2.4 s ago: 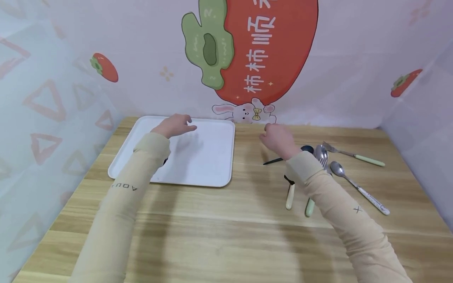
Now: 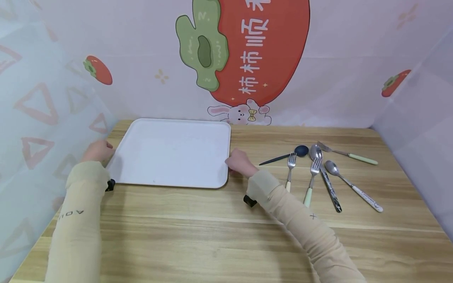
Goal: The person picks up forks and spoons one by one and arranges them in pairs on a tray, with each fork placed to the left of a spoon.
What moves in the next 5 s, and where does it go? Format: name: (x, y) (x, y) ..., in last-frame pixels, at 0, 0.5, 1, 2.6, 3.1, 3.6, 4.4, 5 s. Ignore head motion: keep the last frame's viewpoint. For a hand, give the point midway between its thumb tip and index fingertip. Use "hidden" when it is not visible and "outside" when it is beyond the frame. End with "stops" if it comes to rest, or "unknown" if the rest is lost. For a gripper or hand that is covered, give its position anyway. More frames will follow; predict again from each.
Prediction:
white rectangular tray: (172, 152) (172, 151) (173, 153) (180, 172) (182, 179) (186, 187) (190, 199) (193, 206)
right hand: (226, 164) (226, 161) (224, 162) (238, 179) (243, 186) (246, 199) (252, 214) (259, 222)

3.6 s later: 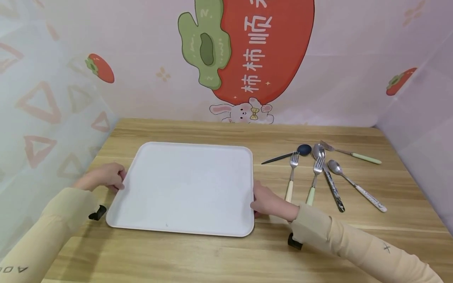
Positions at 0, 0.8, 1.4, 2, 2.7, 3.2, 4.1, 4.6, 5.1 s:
white rectangular tray: (188, 186) (191, 198) (195, 205) stops
fork with cream handle: (292, 179) (292, 179) (292, 179) (292, 179) (292, 179) (290, 180) (291, 181) (284, 184) (265, 186)
left hand: (118, 186) (126, 185) (129, 189) stops
right hand: (248, 199) (255, 213) (261, 222) (264, 224) (277, 195) (285, 184) (288, 188) (283, 192) (264, 190)

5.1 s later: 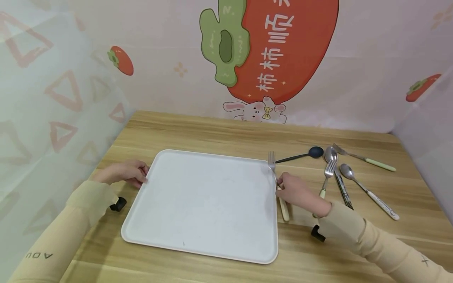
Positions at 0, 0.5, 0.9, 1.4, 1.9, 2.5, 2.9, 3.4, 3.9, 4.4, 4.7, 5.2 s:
fork with cream handle: (277, 186) (253, 185) (233, 187) (210, 189) (191, 188) (172, 187) (165, 187) (160, 186) stops
right hand: (275, 189) (250, 189) (229, 190) (205, 192) (185, 192) (165, 194) (158, 195) (153, 191) (153, 190) (154, 193) stops

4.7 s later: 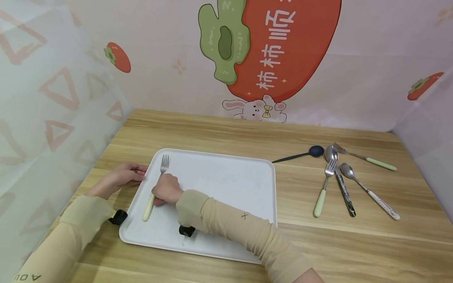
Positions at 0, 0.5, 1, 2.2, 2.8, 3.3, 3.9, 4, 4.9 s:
right hand: (152, 194) (152, 196) (164, 204) (213, 192) (242, 179) (258, 159) (285, 145) (289, 148) (300, 154)

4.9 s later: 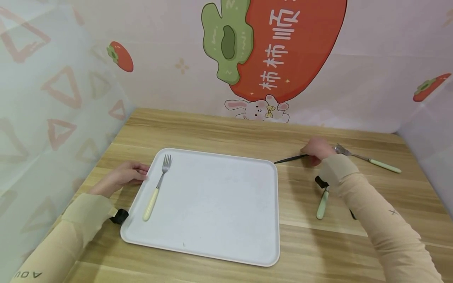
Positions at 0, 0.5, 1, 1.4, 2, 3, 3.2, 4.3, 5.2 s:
dark navy spoon: (302, 156) (301, 155) (303, 159) (305, 161) (301, 160) (269, 162) (264, 165) (231, 185) (211, 199)
right hand: (303, 155) (303, 156) (303, 157) (302, 155) (296, 156) (267, 162) (262, 165) (229, 183) (203, 198)

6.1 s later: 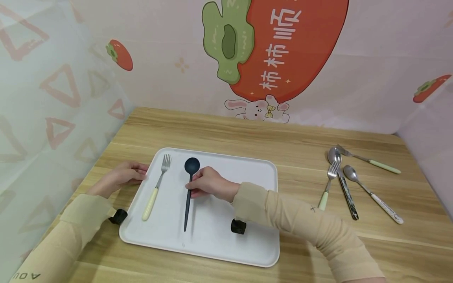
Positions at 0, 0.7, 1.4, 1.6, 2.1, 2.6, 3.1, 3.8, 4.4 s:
dark navy spoon: (190, 192) (179, 183) (177, 184) stops
right hand: (186, 187) (176, 178) (173, 181) (173, 181) (173, 184) (174, 184) (173, 184) (188, 191) (200, 195)

